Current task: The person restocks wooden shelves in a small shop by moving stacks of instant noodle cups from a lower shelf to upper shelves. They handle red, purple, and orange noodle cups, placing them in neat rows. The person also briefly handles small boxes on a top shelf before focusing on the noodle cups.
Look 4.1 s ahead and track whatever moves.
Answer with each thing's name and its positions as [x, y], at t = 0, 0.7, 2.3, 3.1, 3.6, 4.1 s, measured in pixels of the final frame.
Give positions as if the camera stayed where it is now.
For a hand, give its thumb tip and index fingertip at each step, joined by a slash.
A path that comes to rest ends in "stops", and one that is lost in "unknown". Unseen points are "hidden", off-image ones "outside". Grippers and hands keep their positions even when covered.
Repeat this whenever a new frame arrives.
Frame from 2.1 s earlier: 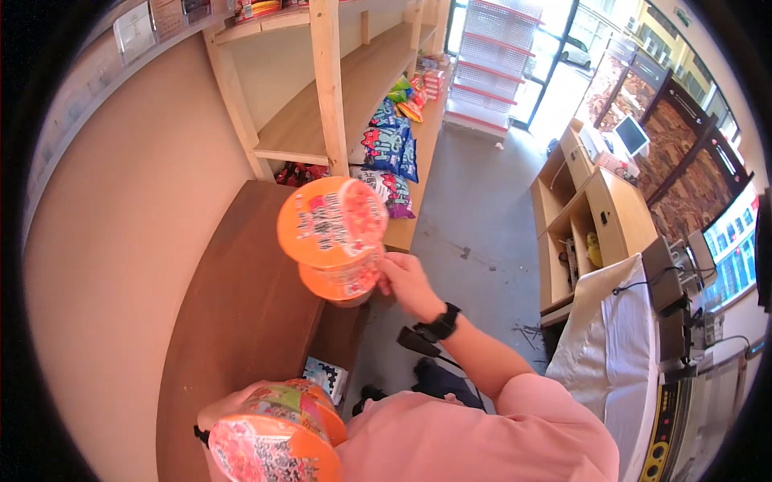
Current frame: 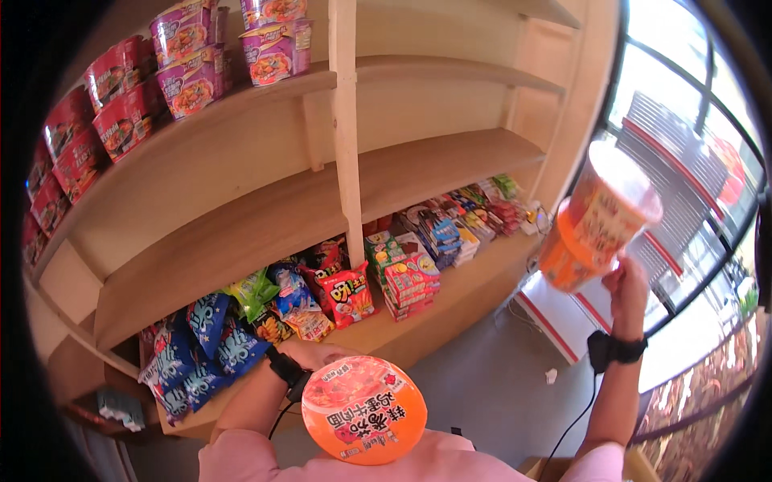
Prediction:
noodle cup stack, pale green cup on orange cup: [597, 219] [398, 18] [443, 28] hidden hidden hidden
noodle cup stack, orange cup on pale green cup: hidden [386, 338] [399, 165] [393, 14] [369, 19] [363, 17]
right hand: [623, 254]/[621, 274] [421, 21]/[431, 22] [475, 173]/[446, 125] outside outside outside

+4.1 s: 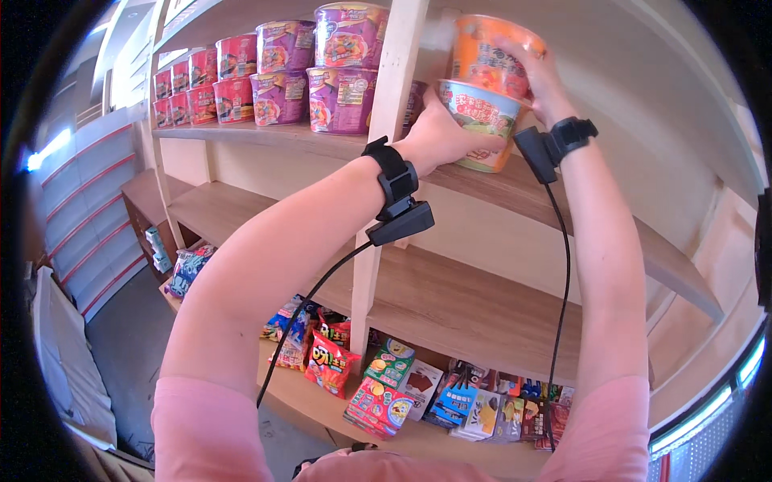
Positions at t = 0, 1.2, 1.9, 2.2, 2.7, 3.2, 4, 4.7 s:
left hand: [503, 145]/[445, 96] [376, 363]/[370, 280] [129, 437]/[129, 432] [132, 443]/[132, 441] [97, 405]/[95, 407] [83, 343]/[81, 345] [83, 285]/[82, 287] [98, 257]/[98, 256]
right hand: [500, 40]/[514, 39] [576, 54]/[555, 80] [210, 397]/[214, 392] [173, 362]/[177, 359] [102, 316]/[104, 313] [116, 285]/[119, 284] [147, 220]/[145, 224] [149, 223]/[148, 225]

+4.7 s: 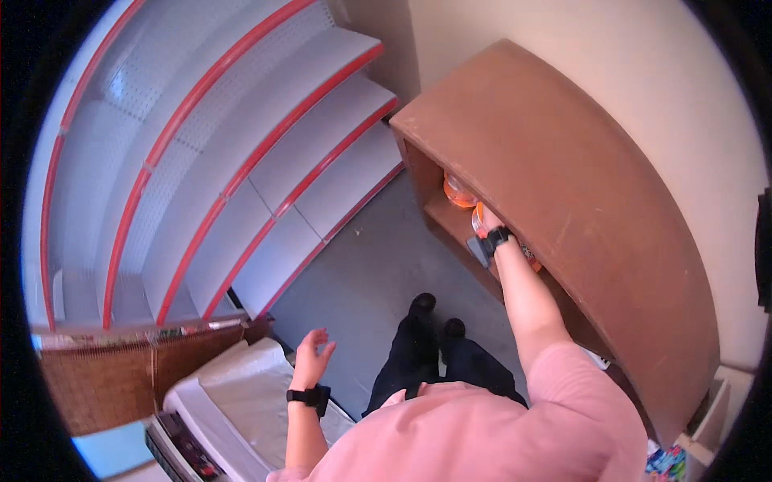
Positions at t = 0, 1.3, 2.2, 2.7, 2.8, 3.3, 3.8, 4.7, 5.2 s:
stack of two orange noodle cups: [482, 221] [305, 350] [305, 365] [305, 372] [298, 365] outside outside outside hidden
stack of two orange noodle cups: [584, 435] [584, 435] [489, 229] [480, 270] [482, 296] outside outside hidden hidden
left hand: [333, 346]/[323, 332] [283, 326]/[356, 309] unknown
right hand: [485, 188]/[479, 196] [449, 252]/[449, 258] [487, 239]/[493, 238] [470, 286]/[469, 277] [471, 306]/[469, 296] outside outside unknown

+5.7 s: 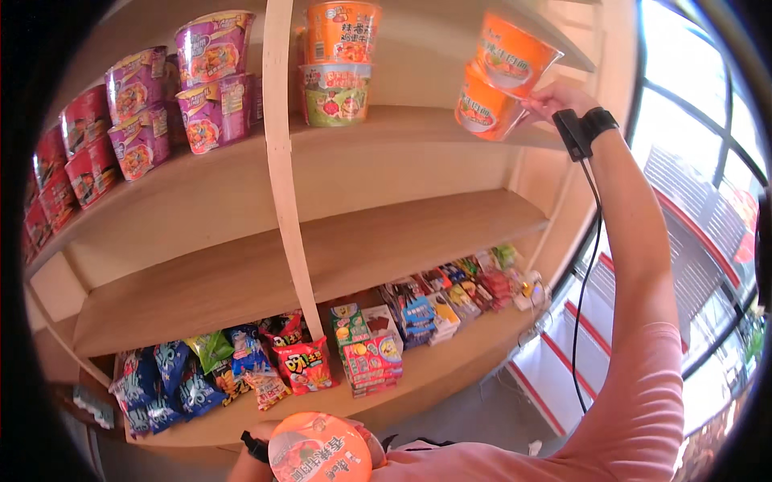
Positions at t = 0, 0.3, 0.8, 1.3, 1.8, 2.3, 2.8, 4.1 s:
stack of two orange noodle cups: hidden hidden hidden hidden hidden hidden [377, 434] [487, 182]
stack of two orange noodle cups: [503, 78] [458, 73] [399, 72] [394, 69] [388, 72] stops
right hand: [533, 96]/[525, 103] [483, 78]/[479, 82] [432, 67]/[433, 66] [391, 80]/[400, 71] [428, 148]/[434, 148] [396, 402]/[399, 405] [405, 401]/[406, 404] [508, 166]/[496, 173]

